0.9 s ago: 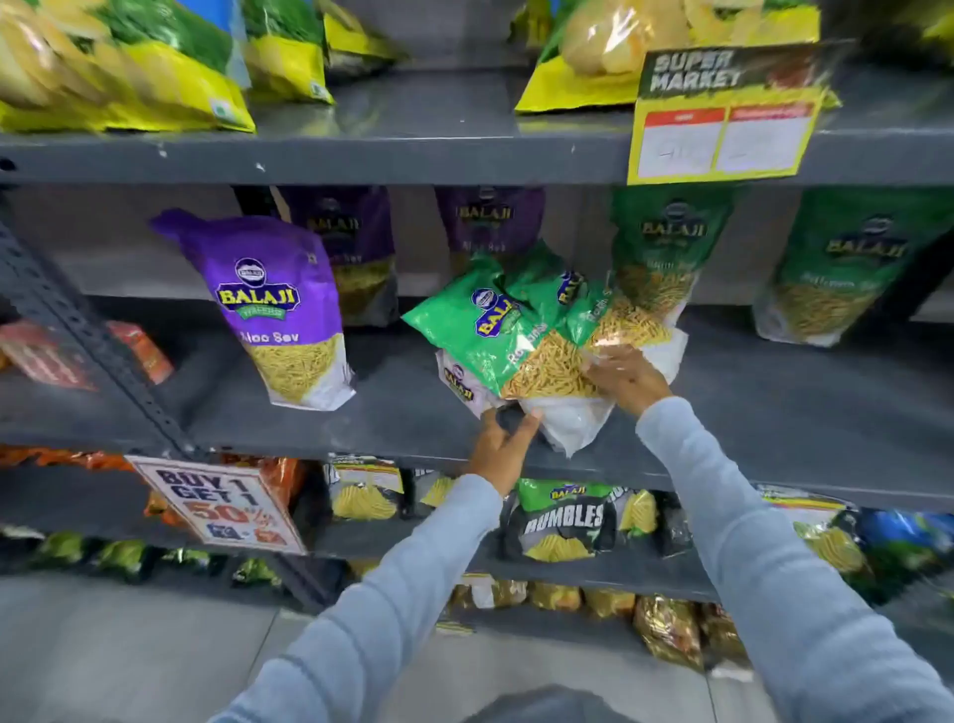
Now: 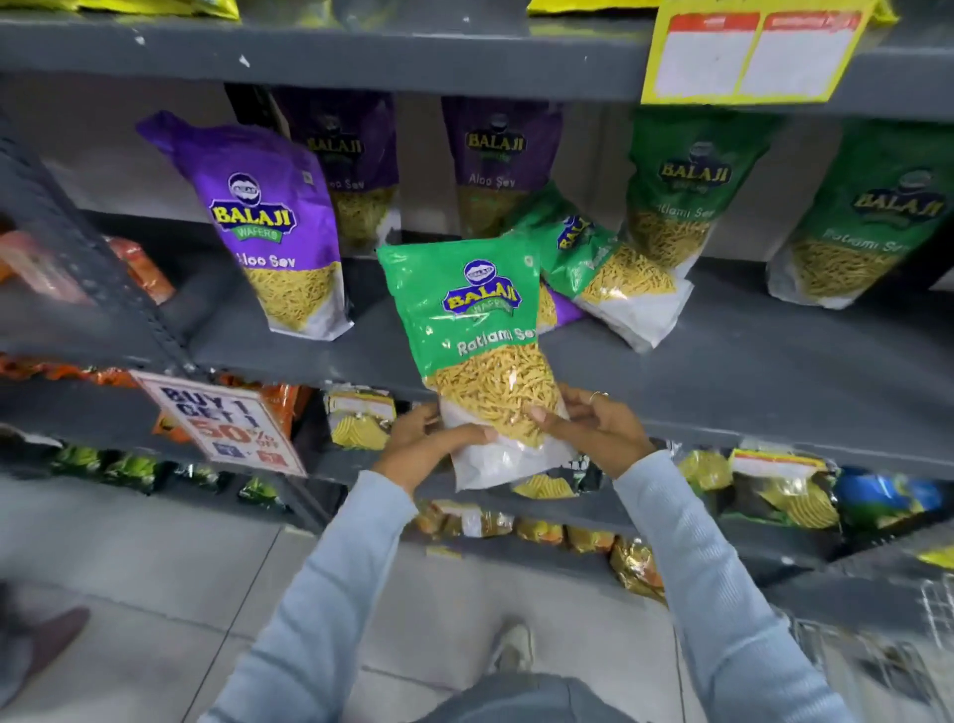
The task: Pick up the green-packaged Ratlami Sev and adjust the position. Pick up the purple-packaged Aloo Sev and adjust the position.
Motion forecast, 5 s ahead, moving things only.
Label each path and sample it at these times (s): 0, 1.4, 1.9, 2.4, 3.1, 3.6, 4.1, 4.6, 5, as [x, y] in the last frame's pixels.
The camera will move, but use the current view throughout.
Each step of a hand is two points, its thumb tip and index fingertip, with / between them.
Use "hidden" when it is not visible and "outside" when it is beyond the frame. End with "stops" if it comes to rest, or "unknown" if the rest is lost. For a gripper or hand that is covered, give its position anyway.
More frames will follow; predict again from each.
green Ratlami Sev packet: [480, 358] [913, 297] outside stops
green Ratlami Sev packet: [601, 268] [601, 268] [601, 268] [601, 268] [623, 276] [643, 314] [719, 258] [750, 255] [750, 246]
purple Aloo Sev packet: [555, 309] [555, 309] [555, 309] [555, 309] [555, 309] [555, 309] [555, 309] [555, 309] [538, 281]
left hand: [499, 436]/[484, 413] [844, 411]/[788, 353] [873, 391]/[846, 337] [666, 287]/[599, 332] [624, 359]/[607, 339] [592, 423]/[581, 399] [658, 358]/[628, 311] [654, 364]/[629, 300] [530, 301]/[495, 267]
right hand: [533, 414]/[537, 395] [881, 417]/[939, 348] [911, 400]/outside [724, 375]/[731, 355] [701, 343]/[680, 363] [632, 434]/[648, 412] [673, 378]/[717, 332] [701, 383]/[763, 354] [568, 395]/[586, 404]

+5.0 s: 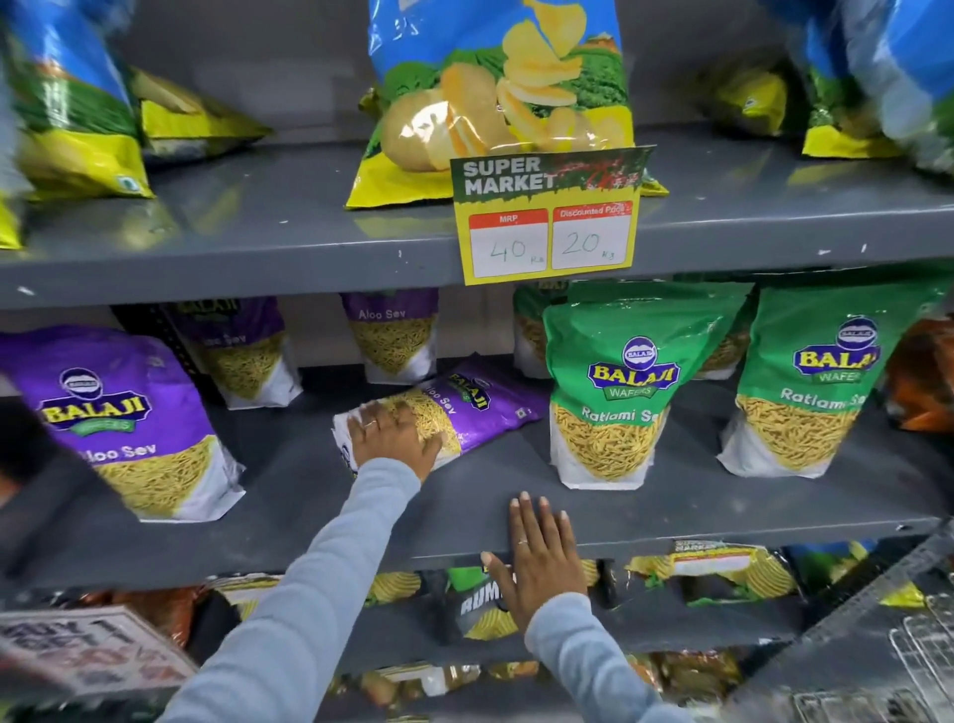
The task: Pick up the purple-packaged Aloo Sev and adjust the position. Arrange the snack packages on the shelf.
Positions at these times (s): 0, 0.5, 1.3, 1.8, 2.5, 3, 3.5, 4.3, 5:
purple Aloo Sev packet: [440, 417] [454, 467] [444, 487] [438, 419] [388, 400] [383, 403] [391, 386] stops
left hand: [438, 436]/[397, 405] [426, 470]/[395, 459] [431, 592]/[419, 558] [422, 518]/[405, 493] [386, 500]/[359, 475] [379, 506]/[357, 480] [498, 506]/[457, 446] [577, 491]/[543, 456] [573, 490]/[536, 452]
right hand: [492, 539]/[517, 536] [501, 512]/[508, 501] [484, 617]/[494, 537] [460, 530]/[481, 465] [415, 501]/[430, 442] [409, 507]/[429, 442] [584, 469]/[620, 448] [639, 478]/[708, 439] [734, 456]/[845, 425]

